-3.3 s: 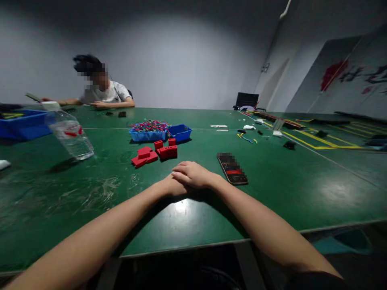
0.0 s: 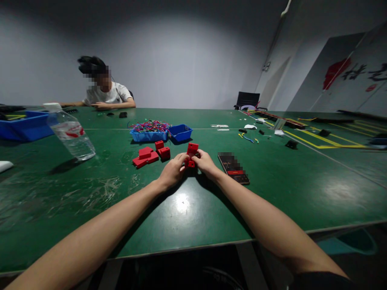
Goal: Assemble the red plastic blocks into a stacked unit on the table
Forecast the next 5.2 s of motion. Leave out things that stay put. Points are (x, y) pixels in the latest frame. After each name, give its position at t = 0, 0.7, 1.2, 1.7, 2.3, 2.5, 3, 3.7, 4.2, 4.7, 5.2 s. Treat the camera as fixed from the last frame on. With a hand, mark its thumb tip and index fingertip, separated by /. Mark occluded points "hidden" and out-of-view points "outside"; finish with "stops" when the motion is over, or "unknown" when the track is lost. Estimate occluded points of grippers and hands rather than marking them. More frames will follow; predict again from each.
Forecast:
red U-shaped plastic block: (191, 155) (189, 155) (179, 155) (182, 155) (186, 160) stops
left hand: (185, 167)/(191, 160) (186, 163)/(185, 155) (177, 150)/(175, 146) (182, 152)/(181, 147) (184, 156)/(188, 161) stops
right hand: (190, 156)/(188, 153) (189, 150)/(193, 148) (183, 154)/(183, 158) (183, 153)/(184, 159) (183, 156)/(189, 160) stops

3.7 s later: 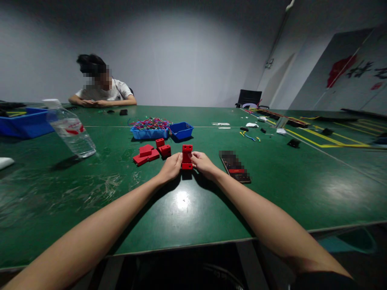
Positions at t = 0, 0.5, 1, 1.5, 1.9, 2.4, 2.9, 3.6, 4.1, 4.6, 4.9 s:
left hand: (185, 154)/(187, 162) (183, 154)/(186, 161) (184, 154)/(186, 161) (184, 154)/(186, 161) (184, 154)/(186, 161) (184, 154)/(186, 161) (184, 154)/(186, 160) (183, 154)/(186, 161) (184, 154)/(186, 161) (177, 145)/(185, 149) (178, 143)/(187, 152)

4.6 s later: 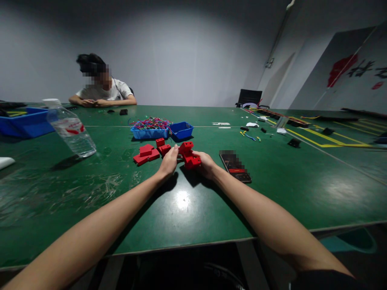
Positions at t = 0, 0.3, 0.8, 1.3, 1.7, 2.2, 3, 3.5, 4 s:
red U-shaped plastic block: (189, 155) (188, 160) (189, 154) (185, 152) (185, 150) (185, 150) (183, 147) (189, 155) (189, 155)
left hand: (178, 144)/(185, 149) (179, 143)/(188, 152) (179, 144)/(181, 153) (173, 143)/(178, 151) (173, 142)/(181, 151) (175, 142)/(181, 151) (174, 142)/(179, 152) (185, 147)/(188, 159) (184, 146)/(186, 158)
right hand: (189, 152)/(186, 155) (191, 153)/(187, 157) (201, 145)/(195, 149) (194, 147)/(189, 148) (195, 142)/(188, 151) (195, 143)/(188, 152) (195, 142)/(188, 152) (194, 148)/(187, 151) (194, 149)/(188, 152)

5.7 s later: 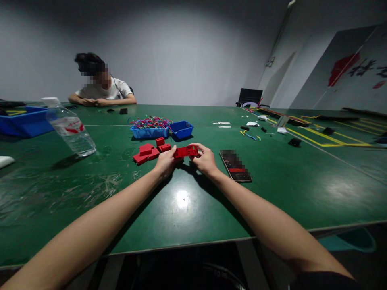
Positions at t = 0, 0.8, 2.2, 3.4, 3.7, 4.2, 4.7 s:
left hand: (176, 146)/(181, 151) (182, 149)/(181, 144) (184, 152)/(182, 145) (188, 152)/(189, 154) stops

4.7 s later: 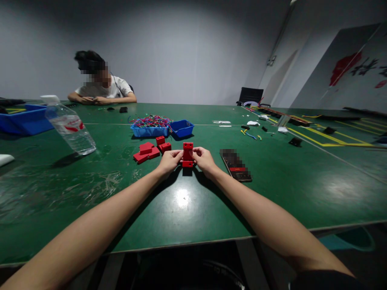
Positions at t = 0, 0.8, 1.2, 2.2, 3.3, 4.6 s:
red U-shaped plastic block: (188, 155) (191, 152) (194, 149) (191, 153) (186, 156) (186, 156)
flat red plastic block: (146, 147) (146, 147) (146, 147) (139, 140) hidden (199, 149)
left hand: (190, 151)/(189, 154) (188, 152)/(187, 162) (168, 145)/(166, 139) (145, 135)/(140, 137) (179, 140)/(187, 146) (196, 170)/(188, 145)
right hand: (186, 151)/(190, 151) (191, 147)/(192, 148) (195, 147)/(196, 148) (192, 150)/(193, 148) (185, 152)/(188, 151) (205, 138)/(203, 148)

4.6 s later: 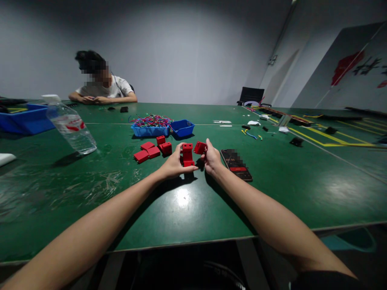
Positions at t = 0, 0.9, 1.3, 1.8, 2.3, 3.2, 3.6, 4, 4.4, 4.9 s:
right hand: (206, 137)/(204, 148) (201, 147)/(205, 145) (202, 145)/(205, 143) (196, 149)/(198, 145) (197, 153)/(200, 145) (193, 147)/(198, 143) (196, 143)/(198, 141) (196, 144)/(200, 142) (194, 148)/(199, 144) (197, 149)/(202, 143)

